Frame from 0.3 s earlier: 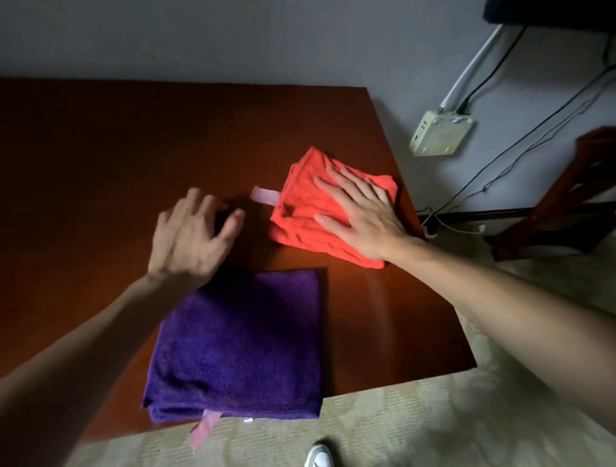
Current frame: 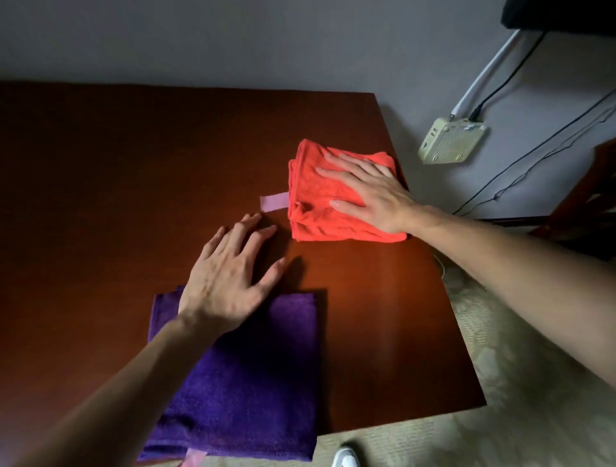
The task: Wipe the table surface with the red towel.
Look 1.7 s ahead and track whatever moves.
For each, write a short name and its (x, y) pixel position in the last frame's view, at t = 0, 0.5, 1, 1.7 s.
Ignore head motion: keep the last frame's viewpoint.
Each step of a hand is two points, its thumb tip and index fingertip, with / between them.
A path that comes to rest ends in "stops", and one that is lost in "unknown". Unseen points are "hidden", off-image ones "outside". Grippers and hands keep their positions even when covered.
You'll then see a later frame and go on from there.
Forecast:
red folded towel: (345, 195) (347, 117) (363, 183) (397, 362)
left hand: (283, 261)/(274, 228) (281, 258)/(277, 222) (278, 260)/(277, 224) (282, 423)/(274, 363)
right hand: (331, 203)/(319, 169) (336, 117)/(330, 95) (351, 182)/(354, 148) (381, 394)/(372, 335)

